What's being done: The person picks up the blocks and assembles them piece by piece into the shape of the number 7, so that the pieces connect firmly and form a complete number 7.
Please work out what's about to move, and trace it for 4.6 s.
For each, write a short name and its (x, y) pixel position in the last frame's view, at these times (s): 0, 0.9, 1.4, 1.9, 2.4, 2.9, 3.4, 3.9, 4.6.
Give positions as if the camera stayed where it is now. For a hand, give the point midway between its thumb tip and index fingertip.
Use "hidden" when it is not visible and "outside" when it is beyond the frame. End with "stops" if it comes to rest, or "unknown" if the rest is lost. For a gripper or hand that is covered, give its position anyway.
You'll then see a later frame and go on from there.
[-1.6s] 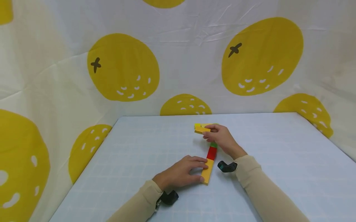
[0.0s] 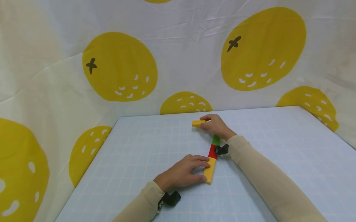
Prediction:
orange-yellow rectangular block: (199, 123) (194, 122) (189, 121) (188, 122) (188, 123) (188, 124) stops
right hand: (199, 123) (195, 121) (191, 120) (189, 121) (190, 122) (190, 124) (191, 125) (192, 125) (195, 121)

